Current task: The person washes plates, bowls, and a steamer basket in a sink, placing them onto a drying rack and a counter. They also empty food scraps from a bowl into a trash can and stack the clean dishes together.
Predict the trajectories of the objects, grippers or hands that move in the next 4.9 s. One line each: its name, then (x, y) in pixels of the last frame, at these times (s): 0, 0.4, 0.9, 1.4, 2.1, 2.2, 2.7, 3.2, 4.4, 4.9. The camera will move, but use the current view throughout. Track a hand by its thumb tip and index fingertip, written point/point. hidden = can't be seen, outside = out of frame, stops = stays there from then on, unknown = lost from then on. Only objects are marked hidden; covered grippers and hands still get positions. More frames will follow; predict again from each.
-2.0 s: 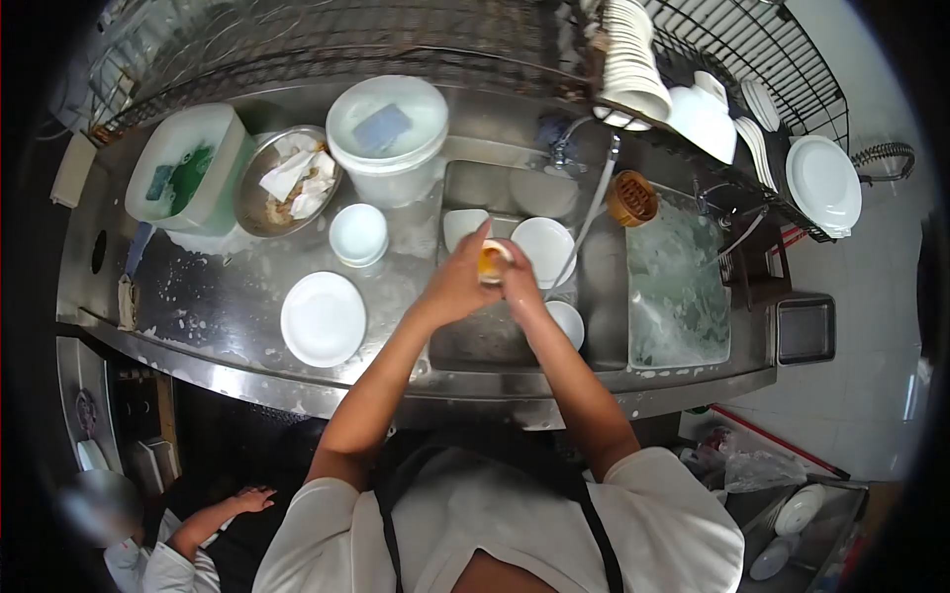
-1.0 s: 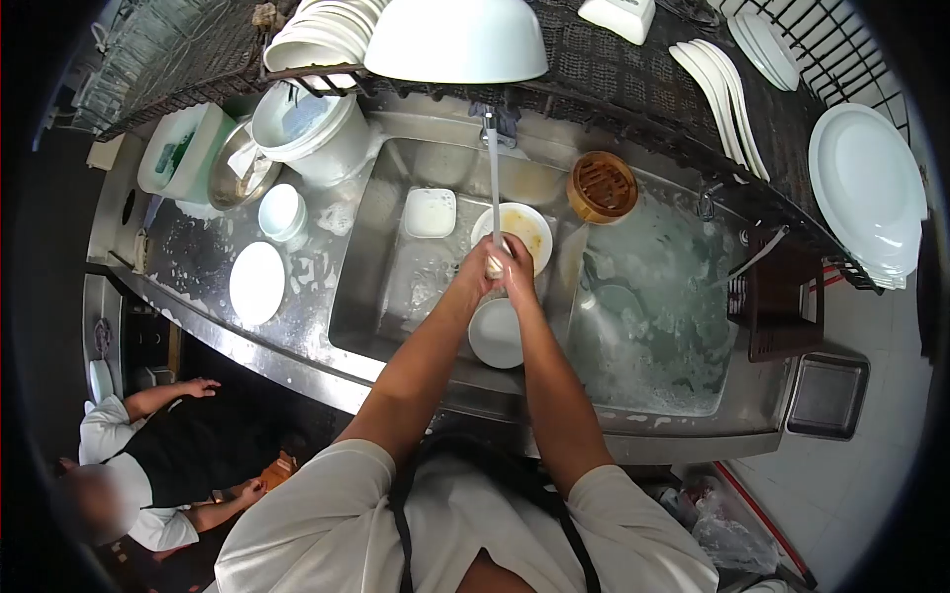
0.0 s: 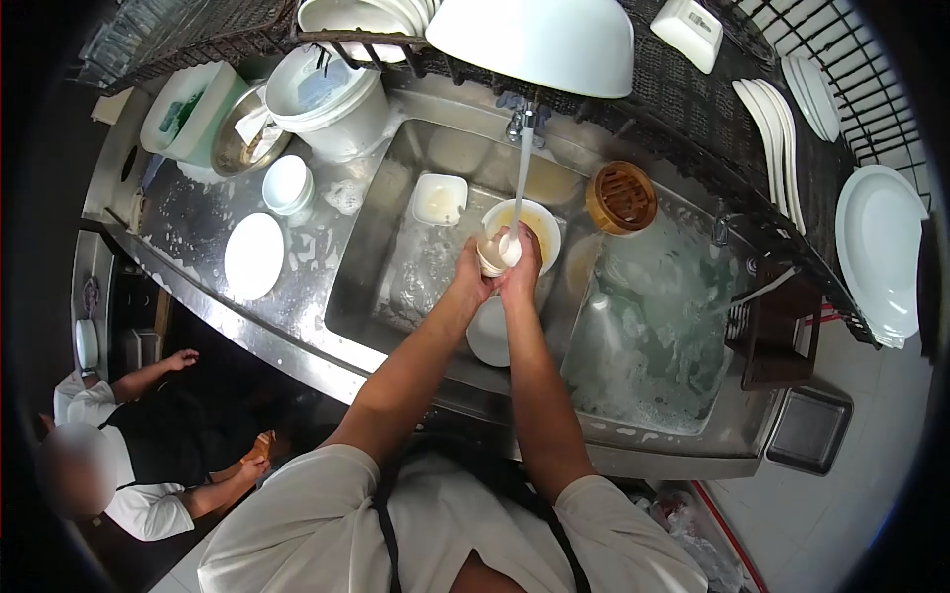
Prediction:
small white sauce dishes: (499, 252) (522, 256) (509, 256) (499, 241) (534, 248) (526, 248) (297, 82) hidden hidden hidden
stainless steel bowl: (251, 132) (251, 132) (251, 132) (251, 132) (251, 132) (251, 132) (251, 132) (251, 132) (236, 454) (267, 503)
used napkins and food scraps: (257, 132) (257, 132) (257, 132) (257, 132) (257, 132) (257, 132) (257, 132) (257, 132) (272, 420) (310, 479)
left hand: (472, 238)/(495, 238) (509, 233)/(526, 239) (495, 237)/(508, 241) (504, 238)/(485, 230) (530, 234)/(512, 213) (531, 247)/(514, 222) (255, 251)/(248, 238) (194, 303)/(193, 296) (256, 483)/(259, 472) (285, 508)/(269, 515)
right hand: (523, 230)/(515, 224) (522, 236)/(530, 234) (517, 238)/(523, 232) (511, 227)/(491, 220) (560, 229)/(536, 220) (544, 230)/(521, 220) (288, 97)/(295, 64) (550, 125)/(554, 117) (423, 354)/(416, 352) (438, 377)/(439, 371)

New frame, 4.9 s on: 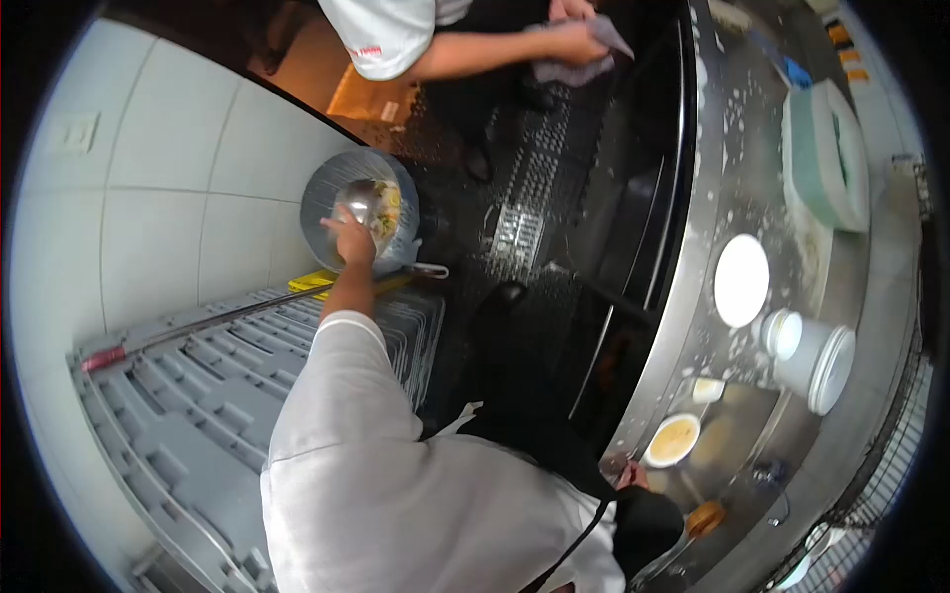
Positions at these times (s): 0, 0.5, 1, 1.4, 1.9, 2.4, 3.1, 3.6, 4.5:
stainless steel bowl: (358, 211) (366, 205) (443, 225) (808, 269) (824, 275) stops
left hand: (349, 225)/(329, 204) (360, 237)/(343, 209) (403, 187)/(400, 168) (782, 260)/(772, 237) (840, 365)/(848, 341) unknown
right hand: (628, 467)/(628, 464) (628, 477)/(630, 472) (624, 504)/(625, 499) (616, 499)/(615, 493) outside (865, 495)/(864, 500) (857, 524)/(855, 514) unknown

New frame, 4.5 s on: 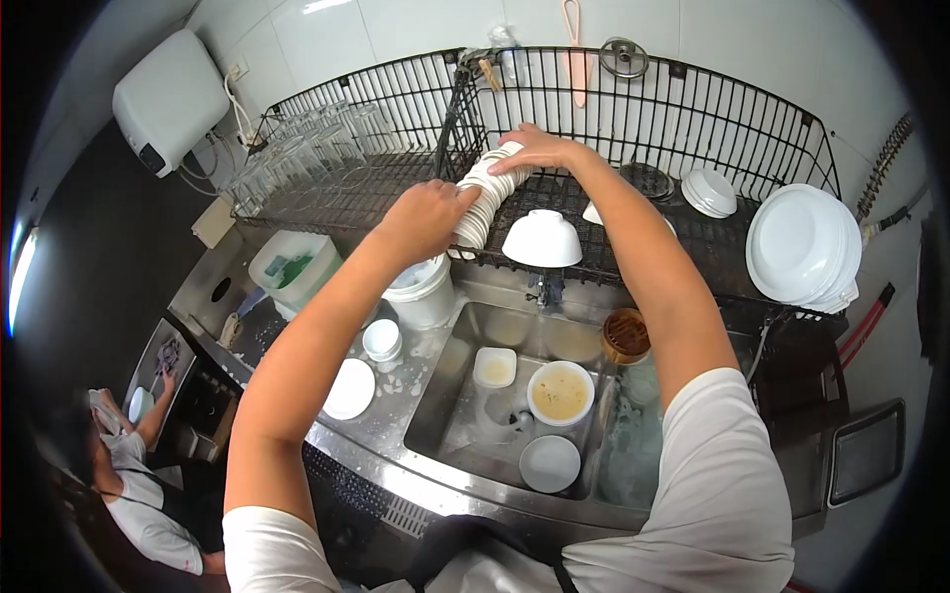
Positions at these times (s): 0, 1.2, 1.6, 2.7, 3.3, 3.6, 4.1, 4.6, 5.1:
long stack of small white dishes: (487, 193) (502, 187) (492, 174) (487, 168) (471, 104) (232, 150) (153, 291) (139, 336) (170, 367)
left hand: (449, 233)/(471, 193) (500, 214)/(495, 188) (469, 163)/(483, 165) (451, 152)/(478, 151) (396, 109)/(439, 96) (168, 175)/(193, 140) unknown
right hand: (493, 174)/(503, 148) (500, 151)/(514, 144) (496, 146)/(514, 149) (526, 174)/(504, 135) (515, 100)/(511, 63) (270, 156)/(269, 86) unknown

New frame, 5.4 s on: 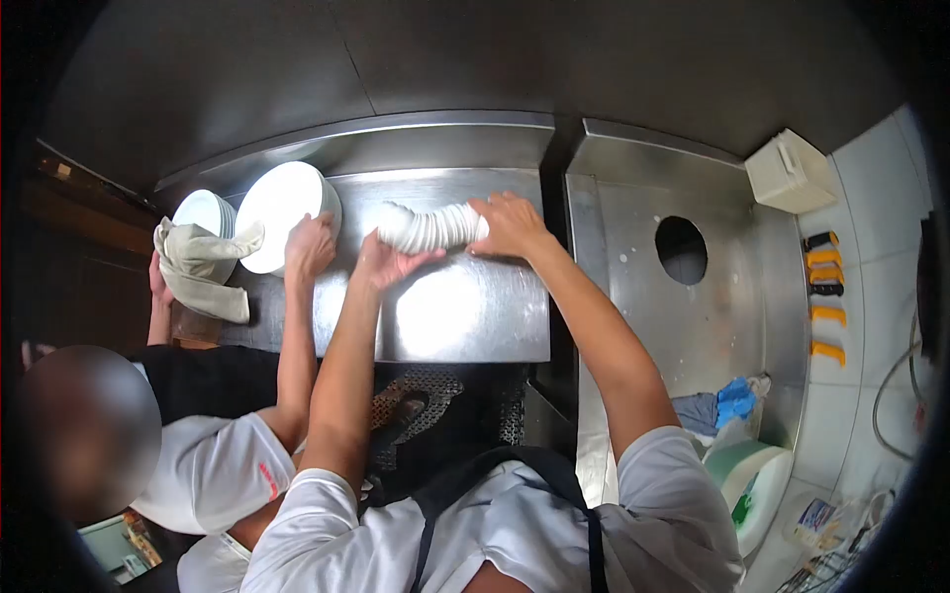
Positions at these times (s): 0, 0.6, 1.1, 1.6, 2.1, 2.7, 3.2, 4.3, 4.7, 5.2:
long stack of small white dishes: (430, 227) (421, 180) (429, 178) (439, 178) (445, 184) (445, 184) (445, 184) hidden hidden hidden
left hand: (391, 218)/(428, 224) (362, 187)/(400, 205) (388, 185)/(381, 186) (395, 168)/(392, 169) (385, 179)/(390, 181) (629, 480)/(640, 465) outside outside outside outside
right hand: (477, 250)/(476, 203) (451, 200)/(462, 152) (468, 203)/(494, 156) (476, 210)/(504, 167) (509, 231)/(536, 214) (601, 580)/(605, 573) outside outside outside outside

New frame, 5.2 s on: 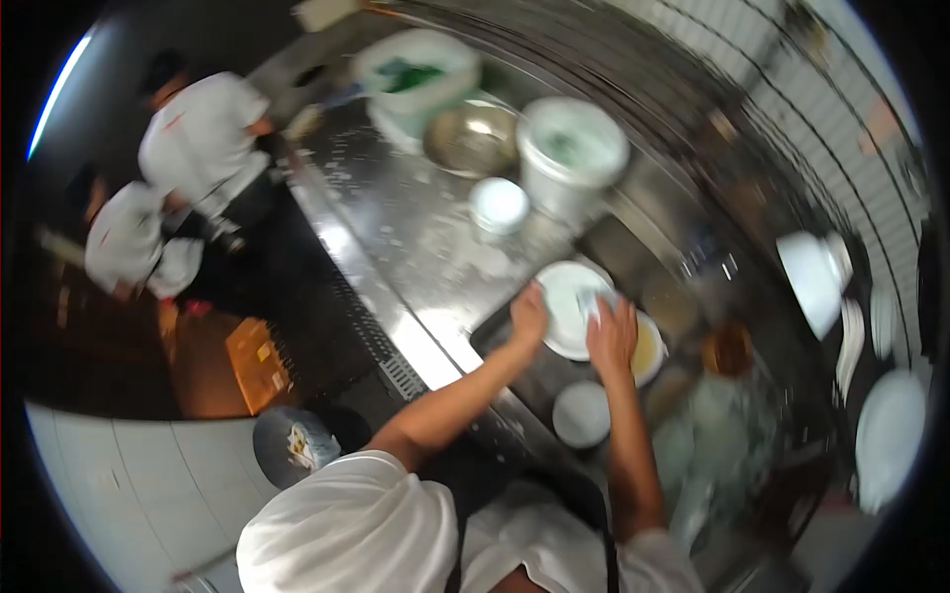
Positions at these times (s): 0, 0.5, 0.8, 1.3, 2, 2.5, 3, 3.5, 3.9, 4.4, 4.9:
round white plate: (573, 310) (573, 325) (524, 288) (409, 238) (394, 216) stops
blue-green scouring pad: (598, 304) (625, 287) (562, 311) (573, 149) (568, 234) (540, 270) (528, 245) (502, 279) (483, 304) (492, 280) (510, 291)
small white bowl: (499, 203) (499, 203) (499, 203) (499, 203) (504, 187) (551, 269) (508, 275) (451, 282) (457, 276) (425, 240) (427, 241)
left hand: (537, 284)/(546, 295) (555, 306)/(550, 312) (499, 277)/(502, 288) (389, 219)/(382, 216) (489, 177)/(490, 163) (530, 263)/(539, 256) (509, 258)/(522, 260) (445, 269)/(446, 253) (457, 270)/(447, 256) (418, 231)/(416, 230) (488, 187)/(492, 179)
right hand: (589, 315)/(599, 295) (617, 297)/(610, 282) (561, 284)/(558, 274) (571, 158)/(575, 148) (591, 225)/(581, 214) (536, 288)/(537, 275) (533, 246)/(523, 232) (490, 267)/(477, 260) (482, 263)/(469, 271) (498, 253)/(495, 262) (530, 270)/(516, 271)

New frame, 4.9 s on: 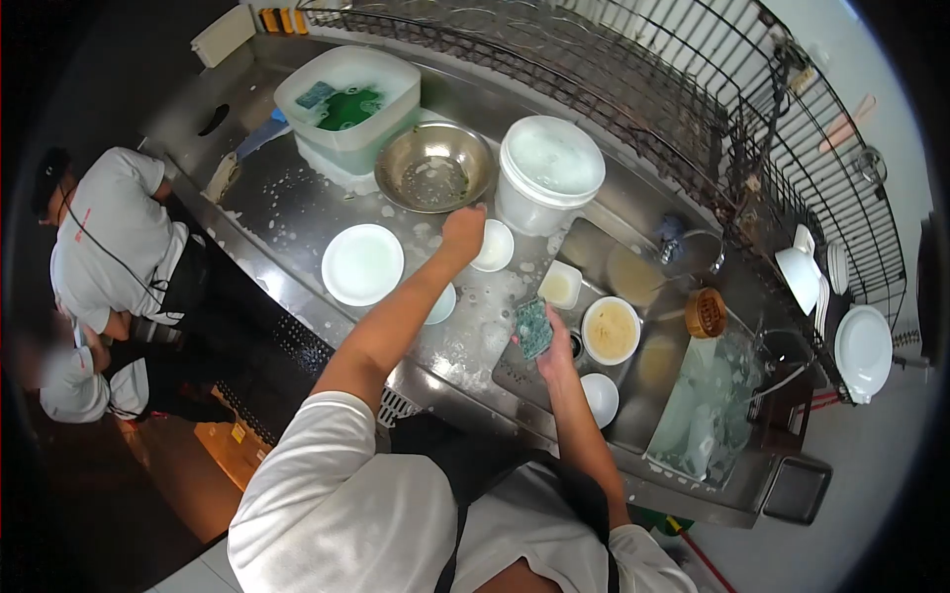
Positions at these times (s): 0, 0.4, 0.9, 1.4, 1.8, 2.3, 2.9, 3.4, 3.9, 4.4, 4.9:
blue-green scouring pad: (533, 328) (559, 333) (588, 312) (552, 316) (541, 266) (532, 257) (524, 269) (537, 298) (590, 293) (528, 285) (498, 250)
small white bowl: (491, 245) (505, 219) (568, 315) (541, 293) (546, 308) (505, 291) (428, 299) stops
small white bowl: hidden (490, 247) (490, 247) (490, 247) (490, 247) (490, 247) (490, 247) (503, 261) (557, 257) (530, 272) (489, 280)
left hand: (475, 223)/(477, 214) (490, 224)/(488, 211) (564, 319)/(570, 287) (533, 288)/(530, 278) (552, 293)/(553, 280) (503, 283)/(495, 266) (418, 280)/(404, 276) (494, 248)/(499, 242) (545, 251)/(559, 236) (511, 269)/(512, 263) (485, 267)/(485, 262)
right hand: (551, 305)/(534, 307) (582, 317)/(562, 311) (584, 325)/(582, 314) (559, 328)/(556, 321) (564, 269)/(545, 260) (535, 268)/(538, 267) (533, 254)/(535, 266) (538, 302)/(544, 290) (578, 309)/(581, 289) (526, 296)/(526, 291) (518, 258)/(500, 252)

